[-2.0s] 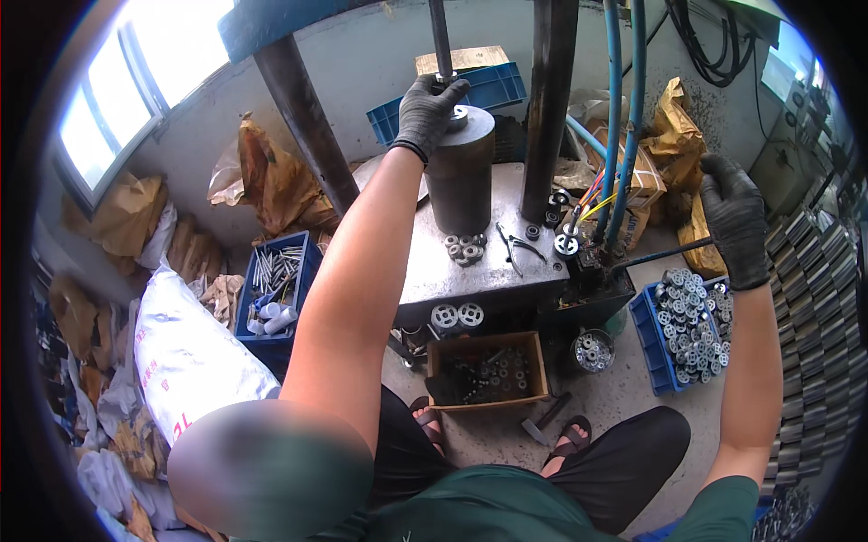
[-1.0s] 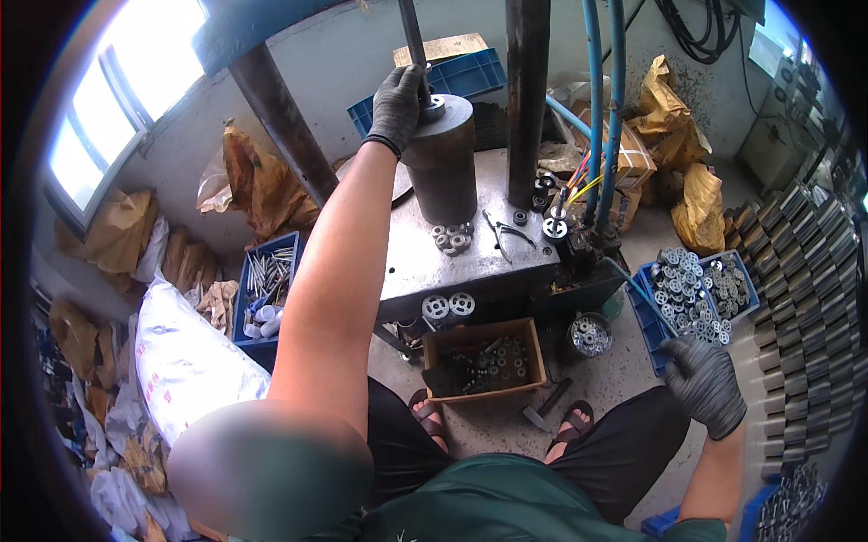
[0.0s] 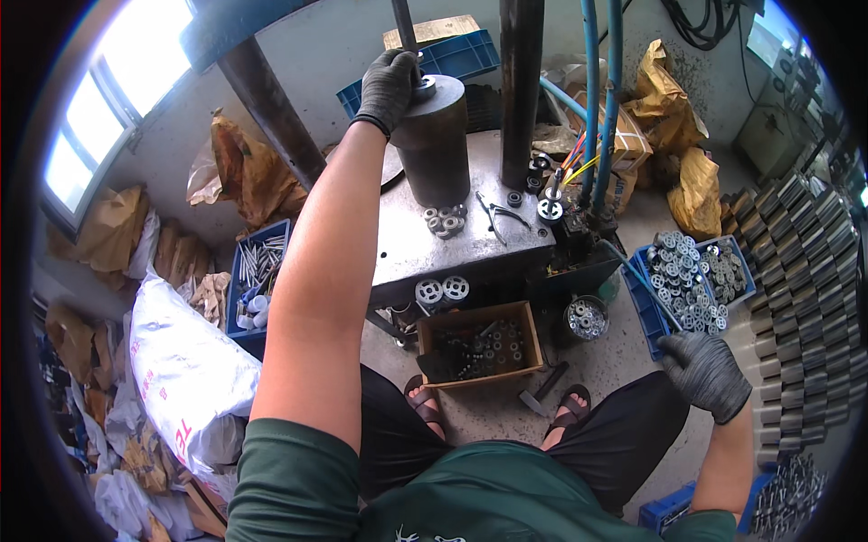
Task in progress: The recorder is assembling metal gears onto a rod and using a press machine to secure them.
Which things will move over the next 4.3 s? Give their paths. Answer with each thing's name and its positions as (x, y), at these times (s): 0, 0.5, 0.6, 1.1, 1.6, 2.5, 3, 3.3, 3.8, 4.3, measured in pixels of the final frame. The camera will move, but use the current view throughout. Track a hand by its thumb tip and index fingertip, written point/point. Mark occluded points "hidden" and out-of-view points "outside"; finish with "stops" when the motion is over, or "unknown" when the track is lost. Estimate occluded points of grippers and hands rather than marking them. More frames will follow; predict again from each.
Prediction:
press lever with ball knob: (648, 290) (648, 281) (649, 274) (652, 194) (652, 196) (669, 277) stops
steel pressing sleeve tube: (403, 22) (404, 24) (405, 23) (392, 14) (467, 131) (477, 236) stops
steel shaft with gear and bearing: (419, 79) (420, 79) (422, 78) (419, 76) (475, 209) (501, 313) (513, 309) (510, 312) (507, 305) (398, 253)
left hand: (411, 55)/(420, 58) (412, 57)/(419, 60) (414, 56)/(420, 58) (416, 54)/(421, 55) (485, 160)/(484, 142) (501, 288)/(513, 298) (526, 326)/(525, 297) (525, 330)/(523, 301) (522, 318)/(519, 293) (374, 232)/(380, 237)
right hand: (673, 355)/(667, 341) (682, 334)/(679, 315) (692, 310)/(689, 291) (670, 102)/(673, 97) (675, 114)/(680, 115) (562, 327)/(553, 318) (556, 325)/(519, 306) (548, 316)/(518, 318) (547, 339)/(515, 314) (532, 330)/(506, 330)

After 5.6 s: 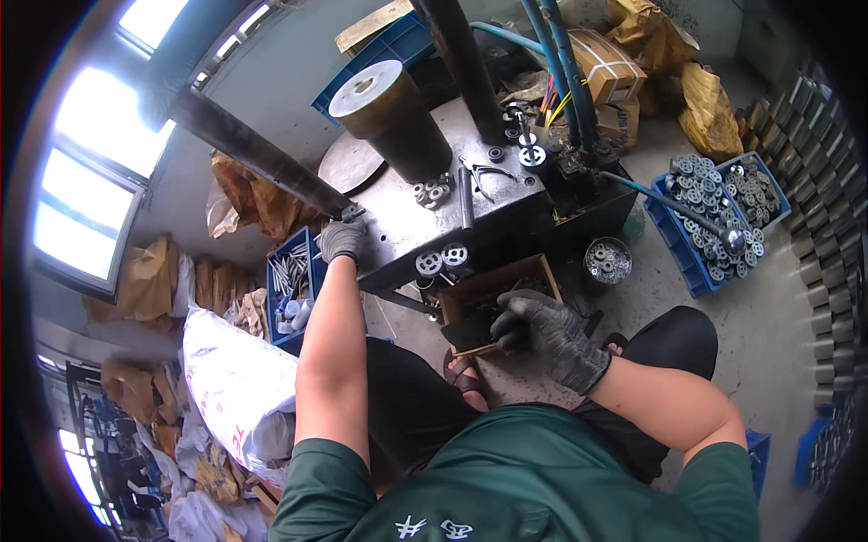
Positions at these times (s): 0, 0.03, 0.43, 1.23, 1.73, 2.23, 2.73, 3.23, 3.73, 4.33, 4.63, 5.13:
small ring bearing: hidden hidden hidden hidden (432, 193) (544, 294) (557, 272) hidden hidden hidden hidden (515, 231)
left hand: (360, 212)/(346, 222) (359, 213)/(345, 222) (359, 217)/(348, 226) (432, 213)/(428, 191) (443, 197)/(435, 189) (368, 277)/(369, 267) (394, 372)/(387, 372) (374, 373)/(361, 374) (380, 377)/(366, 379) (382, 379)/(370, 380) (384, 375)/(372, 375) (316, 295)/(318, 278)
right hand: (518, 300)/(502, 302) (518, 297)/(502, 298) (510, 299)/(498, 299) (515, 306)/(507, 304) (526, 284)/(517, 285) (555, 292)/(537, 275) (575, 263)/(572, 259) (579, 252)/(572, 243) (585, 248)/(582, 232) (576, 248)/(573, 242) (578, 251)/(576, 239) (521, 241)/(513, 223)

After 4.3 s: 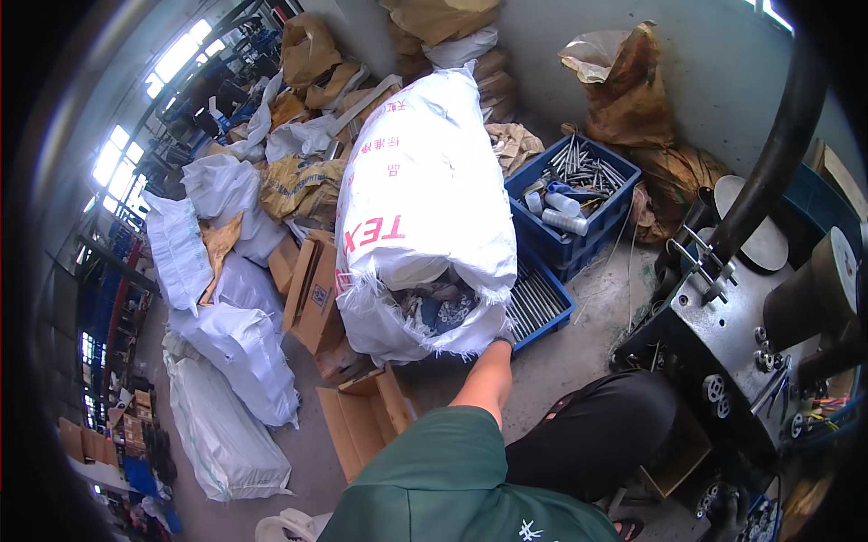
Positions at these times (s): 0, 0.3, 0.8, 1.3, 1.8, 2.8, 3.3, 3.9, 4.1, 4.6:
steel shaft: hidden hidden (666, 283) (736, 463) (727, 454) (718, 493) (718, 491) (722, 480) (728, 453) hidden
small ring bearing: hidden hidden (762, 474) hidden hidden hidden hidden (724, 477) hidden hidden
left hand: (508, 316)/(499, 301) (512, 315)/(504, 301) (658, 286)/(672, 274) (746, 473)/(749, 467) (715, 486)/(723, 475) (684, 509)/(694, 496) (691, 501)/(703, 488) (716, 415)/(703, 407) (717, 397)/(705, 381) (717, 400)/(706, 383)
right hand: (736, 497)/(736, 486) (735, 501)/(739, 488) (757, 484)/(766, 467) (743, 487)/(747, 480) (724, 480)/(728, 469) (747, 488)/(745, 476) (748, 485)/(744, 470) (736, 473)/(732, 461) (727, 457)/(732, 449) (730, 414)/(732, 411)

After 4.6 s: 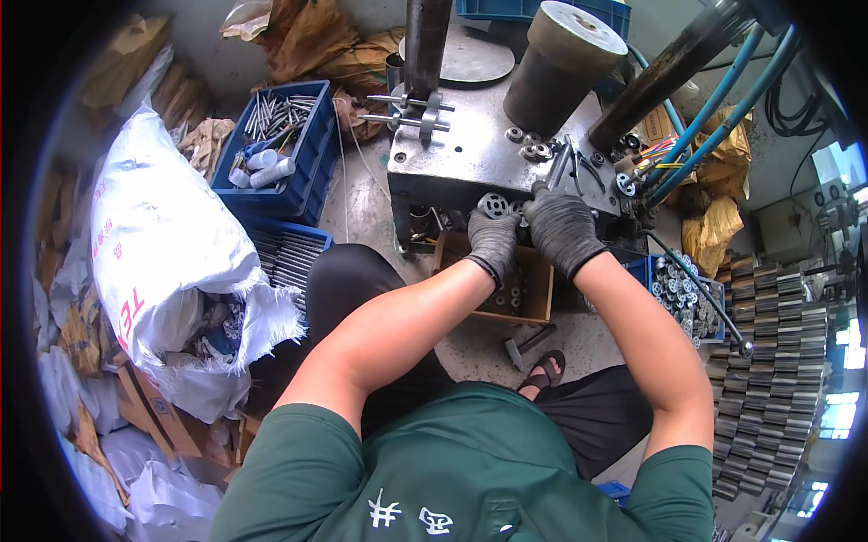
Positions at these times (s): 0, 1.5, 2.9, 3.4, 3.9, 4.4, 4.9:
press lever with ball knob: (703, 287) (703, 287) (703, 287) (703, 287) (692, 274) (681, 261) (701, 266)
steel pressing sleeve tube: (557, 167) (557, 167) (557, 172) (565, 173) (567, 173) (572, 172) (529, 113)
steel shaft: hidden (499, 210) (554, 232) (565, 233) (565, 233) (554, 234) (552, 163)
round metal gear with holes: (521, 214) (535, 245) (617, 35) (595, 24) (589, 25) stops
small ring bearing: hidden hidden (554, 228) (566, 215) (566, 214) (558, 218) (563, 97)
left hand: (522, 214)/(501, 208) (496, 196)/(499, 204) (562, 254)/(563, 253) (569, 238)/(572, 238) (573, 241)/(572, 240) (559, 246)/(558, 238) (560, 164)/(559, 121)
right hand: (538, 217)/(540, 212) (517, 253)/(540, 231) (617, 38)/(635, 31) (596, 18)/(607, 12) (592, 28)/(600, 27) (703, 268)/(712, 257) (750, 271)/(757, 256)

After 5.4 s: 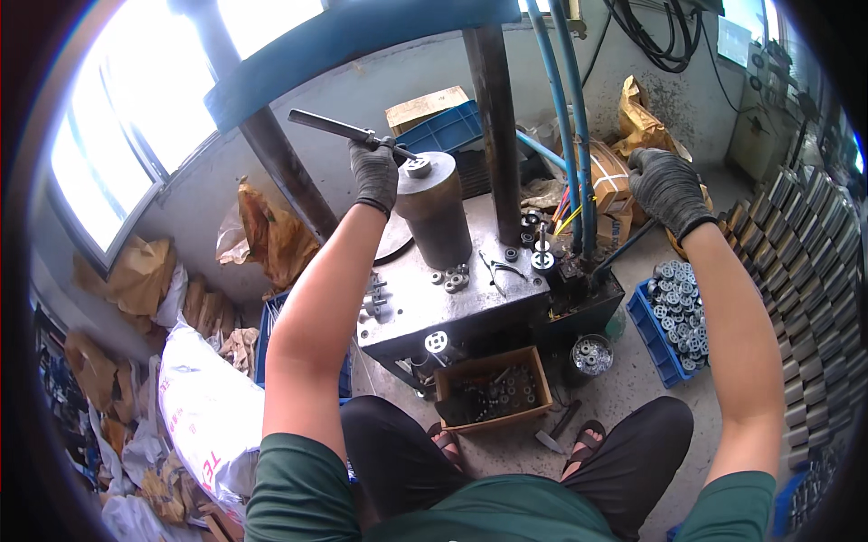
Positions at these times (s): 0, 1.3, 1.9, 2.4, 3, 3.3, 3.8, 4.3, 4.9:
press lever with ball knob: (628, 244) (626, 294) (631, 324) (632, 322) (632, 318) (641, 249) (638, 319) (637, 314) (635, 311)
steel pressing sleeve tube: (327, 125) (387, 82) (390, 84) (396, 82) (398, 93) stops
steel shaft: (389, 148) (408, 137) (410, 140) (413, 134) (413, 143) stops
small ring bearing: (372, 140) (403, 123) (406, 128) (409, 122) (410, 131) (411, 128) (411, 128) (407, 131) hidden
left hand: (389, 138)/(371, 131) (413, 136)/(416, 138) (416, 136)/(419, 138) (418, 136)/(420, 139) (420, 138)/(423, 141) (420, 139)/(422, 141) (418, 139)/(420, 140) (415, 134)/(417, 138) (410, 131)/(416, 139)
right hand: (629, 167)/(637, 167) (638, 338)/(643, 324) (646, 383)/(657, 385) (648, 379)/(657, 381) (652, 367)/(656, 363) (645, 176)/(642, 140) (651, 378)/(651, 370) (654, 366)/(649, 355) (658, 364)/(654, 355)

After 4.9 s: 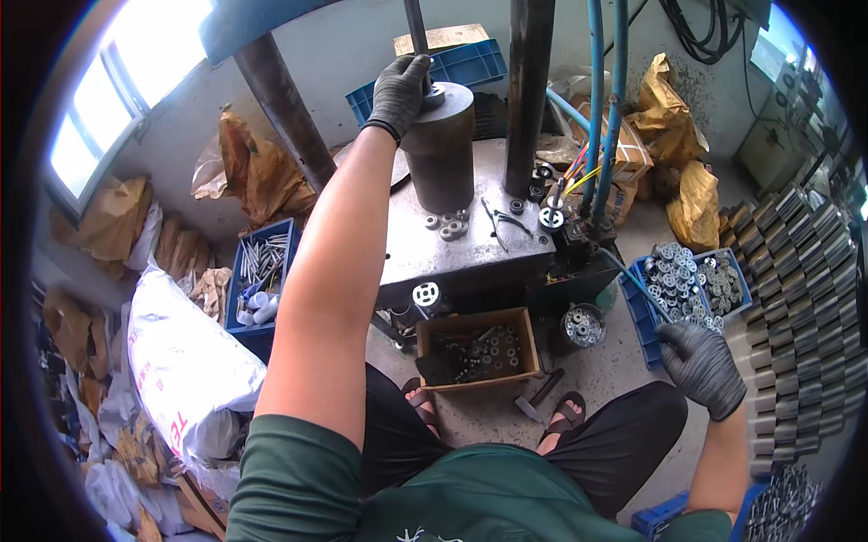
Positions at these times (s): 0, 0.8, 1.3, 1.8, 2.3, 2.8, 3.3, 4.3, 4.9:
press lever with ball knob: (643, 290) (644, 295) (652, 277) (656, 207) (657, 225) (622, 261) (666, 286) stops
steel pressing sleeve tube: (415, 24) (418, 27) (417, 26) (409, 21) (457, 131) (481, 239) stops
steel shaft: (426, 75) (428, 77) (427, 76) (426, 77) (491, 205) (498, 293) (505, 320) (507, 308) (398, 285)
round metal gear with holes: (433, 95) (433, 95) (433, 95) (433, 95) (505, 227) (503, 307) (517, 344) (525, 329) (426, 292)
small ring bearing: hidden hidden hidden hidden hidden (497, 281) (502, 309) (510, 311) (386, 277)
left hand: (426, 57)/(431, 68) (429, 61)/(428, 67) (428, 60)/(428, 64) (428, 60)/(431, 61) (488, 190)/(499, 185) (495, 265)/(501, 274) (509, 298)/(516, 307) (521, 326)/(519, 298) (373, 259)/(379, 269)
right hand: (667, 353)/(663, 342) (666, 358)/(661, 347) (691, 289)/(687, 272) (667, 113)/(675, 114) (676, 140)/(682, 144) (626, 296)/(633, 279) (542, 331)/(526, 332) (549, 309)/(514, 313) (497, 325)/(485, 313)

